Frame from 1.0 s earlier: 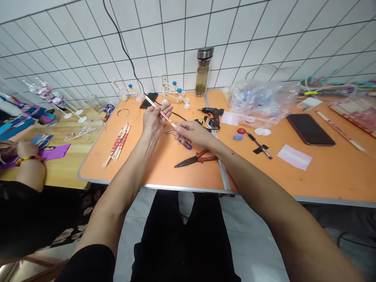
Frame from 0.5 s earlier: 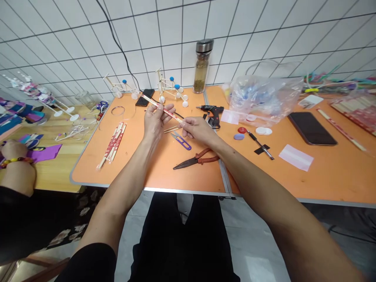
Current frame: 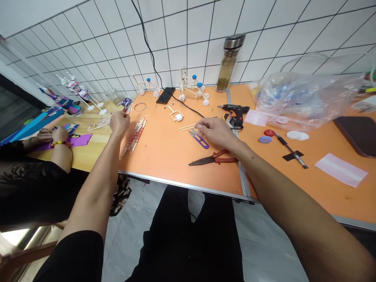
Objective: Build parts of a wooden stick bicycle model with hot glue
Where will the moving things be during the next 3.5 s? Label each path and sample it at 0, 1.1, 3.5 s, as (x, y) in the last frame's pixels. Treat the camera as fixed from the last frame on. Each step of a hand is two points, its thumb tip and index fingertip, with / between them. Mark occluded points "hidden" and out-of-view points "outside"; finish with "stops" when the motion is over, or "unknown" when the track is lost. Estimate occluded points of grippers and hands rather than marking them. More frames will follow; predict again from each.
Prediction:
red and clear chopstick wrapper: (125, 112) (133, 119) (132, 129)
left hand: (130, 118)/(131, 118) (136, 123)/(134, 126) (124, 168)/(125, 167)
right hand: (198, 126)/(199, 133) (200, 125)/(198, 130) (243, 86)/(240, 97)

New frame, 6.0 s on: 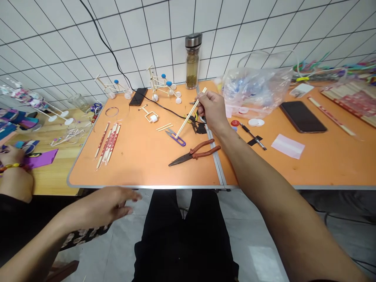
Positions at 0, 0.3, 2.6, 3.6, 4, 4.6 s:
wooden chopstick: (191, 114) (187, 118) hidden (164, 115) stops
wooden chopstick: (190, 113) (187, 117) (127, 130) stops
left hand: (131, 208)/(139, 201) (179, 123)/(180, 119) unknown
right hand: (194, 88)/(200, 101) (188, 94)/(191, 105) (188, 114)/(184, 113) (200, 120)/(198, 123) (197, 128)/(194, 130) (201, 144)/(194, 140)

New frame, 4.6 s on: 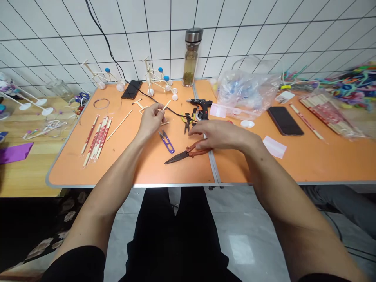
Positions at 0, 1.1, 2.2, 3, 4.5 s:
wooden chopstick: (161, 110) (163, 130) (166, 134) (165, 134) (175, 122)
red-handled long-nose pliers: (189, 152) (194, 114) (186, 121) (193, 119) (195, 139)
left hand: (165, 114)/(167, 112) (175, 117)/(179, 111) (180, 121)/(180, 118) (178, 122)/(180, 116) (161, 109)/(159, 109)
right hand: (198, 143)/(191, 138) (190, 120)/(191, 126) (183, 133)/(186, 129) (194, 131)/(194, 134) (200, 145)/(198, 140)

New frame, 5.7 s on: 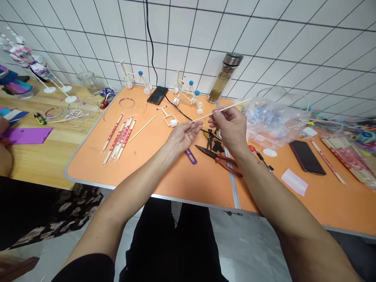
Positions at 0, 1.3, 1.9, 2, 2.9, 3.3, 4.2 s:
wooden chopstick: (221, 110) (209, 82) (208, 84) (209, 84) (204, 101) (201, 107) (206, 88)
left hand: (192, 123)/(196, 120) (200, 129)/(200, 129) (201, 129)/(200, 129) (200, 129)/(201, 129) (184, 120)/(185, 121) (184, 121)/(185, 121) (188, 125)/(191, 125)
right hand: (213, 109)/(214, 111) (200, 80)/(203, 85) (200, 82)/(202, 86) (200, 81)/(202, 86) (207, 92)/(209, 95) (198, 108)/(191, 108) (191, 84)/(204, 89)

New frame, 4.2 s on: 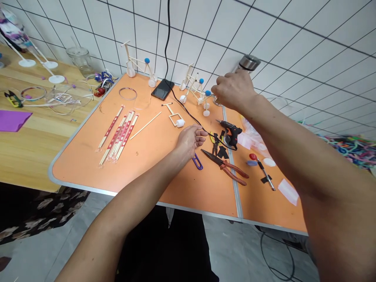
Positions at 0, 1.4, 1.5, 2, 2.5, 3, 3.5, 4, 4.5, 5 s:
wooden chopstick: (222, 89) (213, 93) stops
left hand: (197, 127)/(201, 128) (201, 129)/(204, 130) (201, 129)/(204, 130) (202, 129)/(205, 130) (204, 130)/(205, 130) stops
right hand: (206, 82)/(220, 89) (201, 85)/(215, 93) (202, 85)/(215, 92) (200, 92)/(210, 95) (201, 91)/(212, 94) (204, 88)/(217, 94) stops

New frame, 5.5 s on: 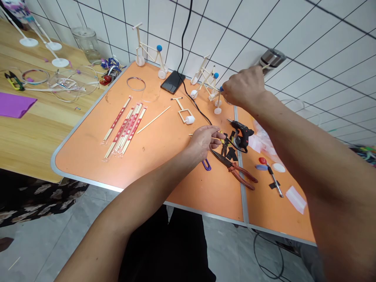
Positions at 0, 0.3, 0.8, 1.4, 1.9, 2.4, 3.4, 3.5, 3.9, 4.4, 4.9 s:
wooden chopstick: (226, 89) (226, 89) (227, 93) (230, 121) (230, 124) (230, 124) (246, 108) (247, 108) (245, 109) (246, 89) (262, 114)
red-handled long-nose pliers: (231, 167) (231, 167) (231, 167) (231, 167) (231, 167) (231, 167) (233, 166) (232, 165) (255, 162) (241, 128) (234, 136)
left hand: (218, 128)/(219, 130) (217, 128)/(219, 130) (214, 120)/(214, 121) (222, 121)/(226, 123) (221, 123)/(224, 128) (221, 124)/(224, 128) (222, 124)/(221, 127) (224, 124)/(222, 127) (227, 125)/(223, 128) (226, 114)/(223, 117) (237, 129)/(232, 131)
right hand: (219, 83)/(232, 92) (222, 86)/(235, 93) (224, 92)/(237, 95) (236, 120)/(241, 128) (239, 122)/(240, 129) (238, 125)/(236, 131) (240, 175)/(241, 166) (237, 175)/(238, 166) (256, 175)/(244, 173) (244, 142)/(223, 141) (235, 147)/(224, 139)

